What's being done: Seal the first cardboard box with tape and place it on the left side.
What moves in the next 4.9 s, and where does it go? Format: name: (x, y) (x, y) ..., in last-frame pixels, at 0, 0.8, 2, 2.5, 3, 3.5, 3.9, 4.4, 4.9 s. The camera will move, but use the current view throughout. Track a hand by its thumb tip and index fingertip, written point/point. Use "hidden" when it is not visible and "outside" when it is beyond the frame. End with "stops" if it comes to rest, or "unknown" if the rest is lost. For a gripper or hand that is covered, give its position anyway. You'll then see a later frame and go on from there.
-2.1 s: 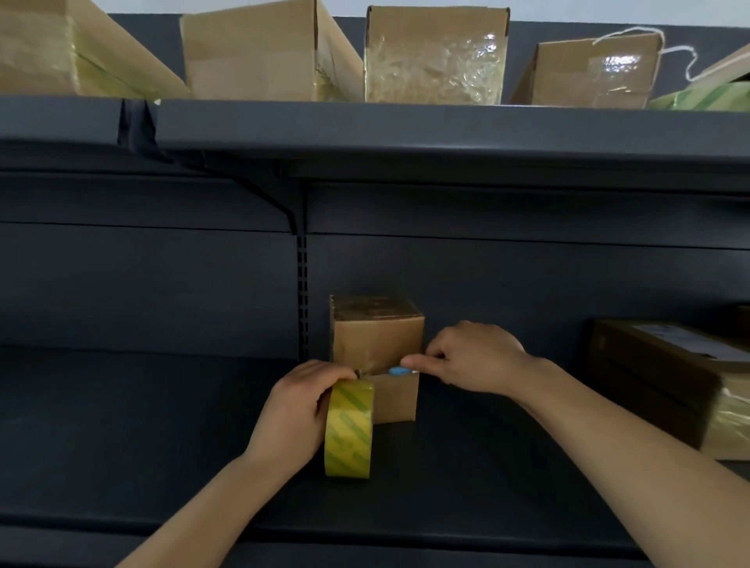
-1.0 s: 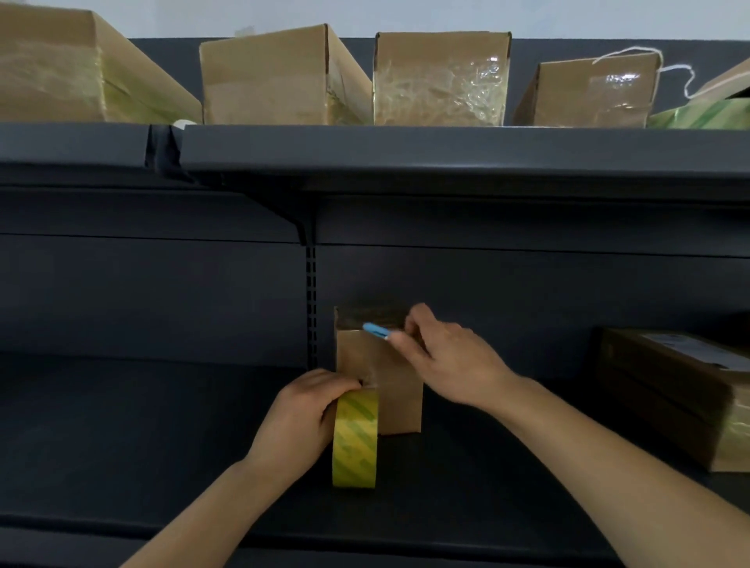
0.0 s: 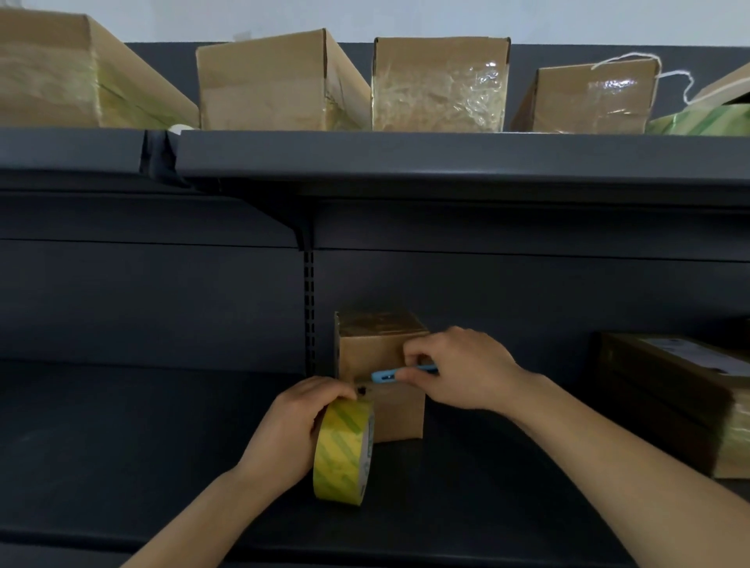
small cardboard box: (380, 372) (380, 372) (380, 372) (380, 372) (375, 370) (363, 365) (323, 377) (94, 392) outside
yellow tape roll: (343, 452) (344, 456) (296, 471) (300, 479) stops
blue utility knife: (398, 374) (373, 373) (370, 439) (412, 461) (412, 461) (412, 461) (412, 461) hidden hidden
left hand: (340, 422)/(365, 394) (335, 417)/(356, 397) (272, 430)/(273, 440) (304, 381)/(304, 386) (342, 320)/(337, 335) (337, 332)/(346, 334) (277, 326)/(299, 340) (75, 343)/(125, 346) outside
right hand: (393, 371)/(415, 375) (350, 397)/(352, 395) (374, 436)/(388, 440) (396, 424)/(404, 430) (428, 294)/(413, 325) (397, 313)/(391, 329) (353, 321)/(353, 332) (183, 321)/(180, 335) outside

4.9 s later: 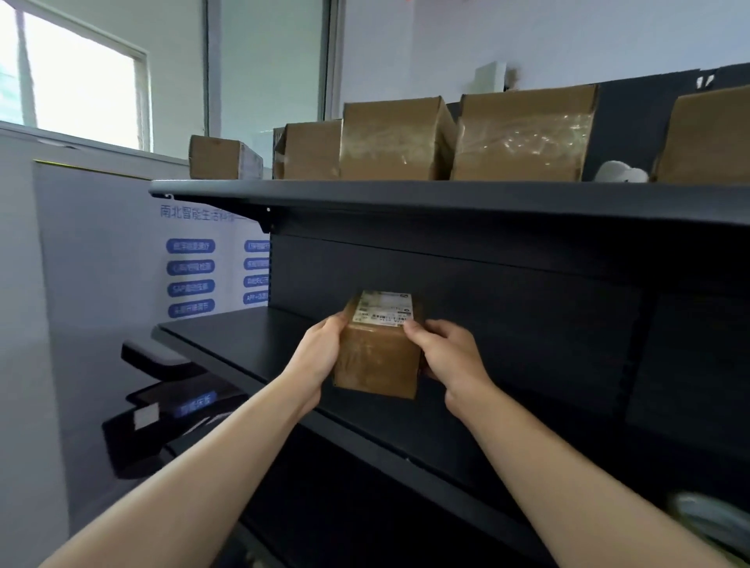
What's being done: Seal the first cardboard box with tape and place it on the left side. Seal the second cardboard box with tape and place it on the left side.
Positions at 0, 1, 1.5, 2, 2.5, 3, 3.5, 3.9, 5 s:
small cardboard box: (379, 347) (265, 300) (257, 293) (251, 292) (254, 287) (252, 285) (232, 276) (232, 276) hidden
left hand: (348, 308)/(371, 316) (256, 287)/(271, 294) (255, 285)/(261, 291) (256, 291)/(262, 297) (265, 291)/(270, 297) (266, 288)/(277, 292) (283, 267)/(294, 266) (319, 270)/(329, 271) (569, 346)/(582, 357)
right hand: (405, 316)/(405, 323) (294, 292)/(301, 298) (284, 294)/(308, 296) (280, 300)/(306, 301) (290, 297)/(311, 299) (289, 294)/(312, 298) (311, 289)/(328, 290) (342, 289)/(349, 292) (630, 376)/(668, 387)

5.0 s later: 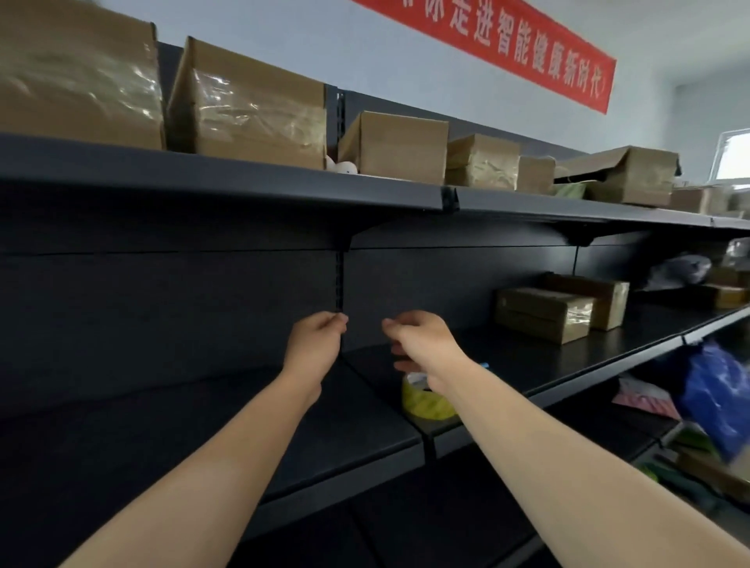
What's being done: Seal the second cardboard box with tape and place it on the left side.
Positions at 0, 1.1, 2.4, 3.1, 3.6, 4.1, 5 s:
larger cardboard box with label: (543, 314) (543, 314) (558, 312) (546, 319) (515, 318) (492, 314) (485, 304)
left hand: (343, 312)/(352, 317) (495, 283)/(500, 291) (555, 295)/(536, 296) (537, 294)/(527, 301) (497, 293)/(507, 296) (500, 278)/(465, 305) (444, 289)/(438, 278)
right hand: (384, 318)/(395, 316) (530, 300)/(537, 298) (592, 300)/(594, 291) (571, 297)/(568, 303) (535, 301)/(530, 301) (516, 298)/(507, 294) (502, 278)/(484, 298)

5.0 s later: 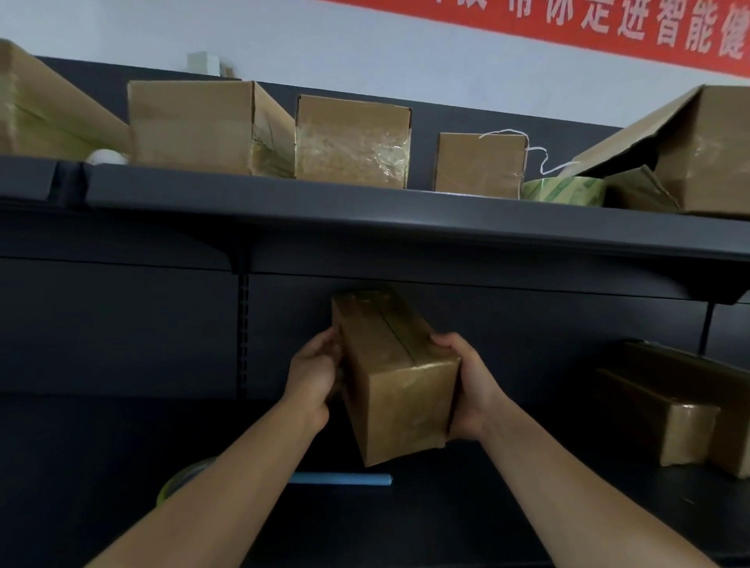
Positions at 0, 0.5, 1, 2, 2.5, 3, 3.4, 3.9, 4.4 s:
yellow tape roll: (184, 484) (184, 484) (184, 484) (184, 484) (184, 484) (184, 484) (184, 484) (184, 484) (203, 518)
larger cardboard box with label: (394, 377) (389, 371) (391, 361) (391, 371) (392, 387) stops
left hand: (337, 341)/(341, 323) (343, 357)/(335, 355) (353, 349)/(333, 317) (329, 307)/(347, 316) (328, 296)/(353, 315) (322, 291)/(330, 318) (304, 282)/(315, 299) (248, 300)/(252, 306) (177, 401)/(188, 393)
right hand: (427, 338)/(404, 367) (448, 361)/(426, 359) (436, 311)/(422, 336) (416, 367)/(411, 338) (416, 355)/(411, 348) (441, 286)/(449, 289) (386, 276)/(396, 259) (287, 306)/(298, 276) (176, 553)/(193, 506)

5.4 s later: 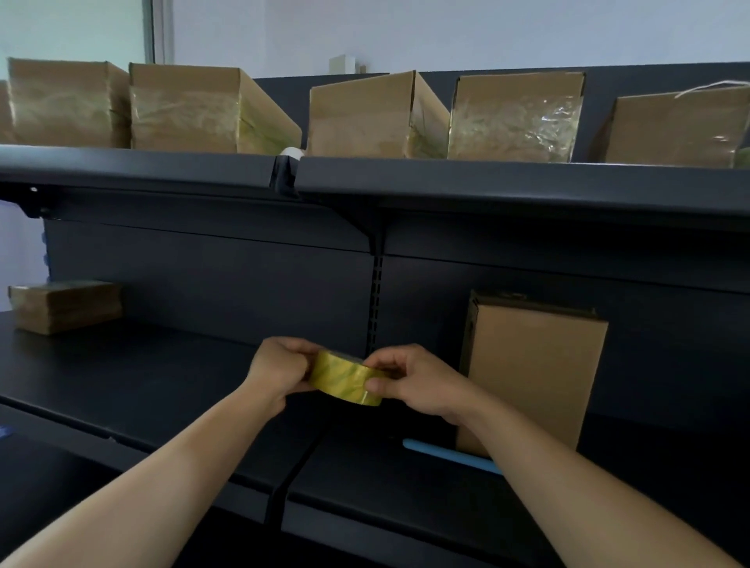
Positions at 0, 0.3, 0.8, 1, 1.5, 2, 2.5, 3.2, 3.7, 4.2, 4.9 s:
yellow tape roll: (348, 378) (353, 339) (452, 266) (479, 259) (515, 247) (590, 255) (635, 295) (638, 316) (636, 326) stops
left hand: (310, 362)/(326, 357) (306, 336)/(325, 326) (368, 268)/(377, 258) (406, 263)/(407, 258) (439, 243)/(439, 247) (462, 248)/(462, 249) (455, 272)/(458, 273) (454, 292)/(461, 291) (458, 305)/(461, 305) (463, 311)/(471, 318) (527, 332)/(497, 285)
right hand: (363, 382)/(353, 378) (360, 336)/(351, 335) (448, 266)/(441, 226) (480, 257)/(467, 220) (547, 258)/(522, 212) (622, 253)/(611, 224) (641, 267)/(620, 253) (617, 294)/(609, 286) (615, 303)/(605, 297) (610, 301)/(600, 294) (618, 303)/(603, 296)

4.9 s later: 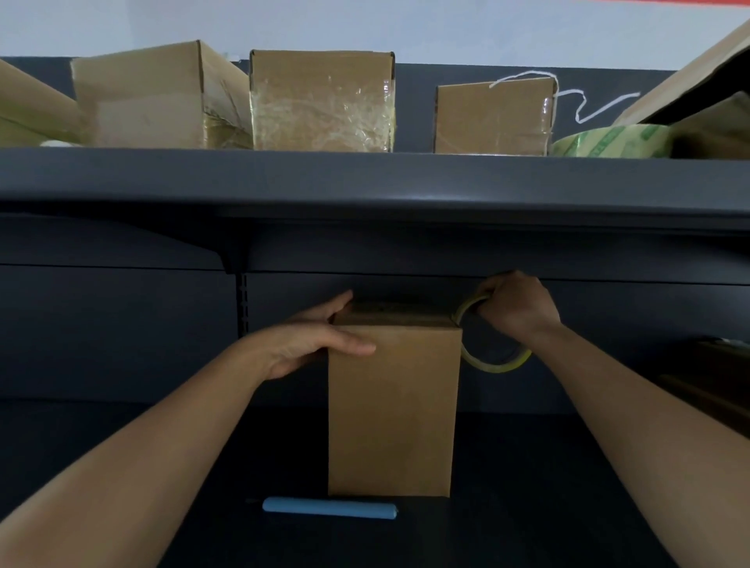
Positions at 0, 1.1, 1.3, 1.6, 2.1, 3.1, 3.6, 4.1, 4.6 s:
yellow tape roll: (493, 331) (484, 365) (474, 373) (474, 373) (474, 373) (474, 373) (446, 299) (341, 316) (333, 316)
larger cardboard box with label: (393, 402) (393, 400) (395, 399) (392, 402) (386, 398) (381, 395) (383, 373) (369, 421) (373, 423)
left hand: (374, 355)/(366, 296) (375, 358)/(362, 294) (381, 349)/(371, 294) (389, 358)/(387, 327) (382, 373)/(383, 316) (412, 358)/(393, 298) (368, 344)/(349, 276) (315, 412)/(303, 339) (321, 400)/(321, 332)
right hand: (484, 302)/(472, 296) (464, 350)/(453, 331) (451, 332)/(428, 297) (362, 305)/(366, 302) (356, 357)/(367, 306) (417, 356)/(419, 263) (457, 307)/(456, 281) (362, 299)/(367, 273) (352, 299)/(356, 277)

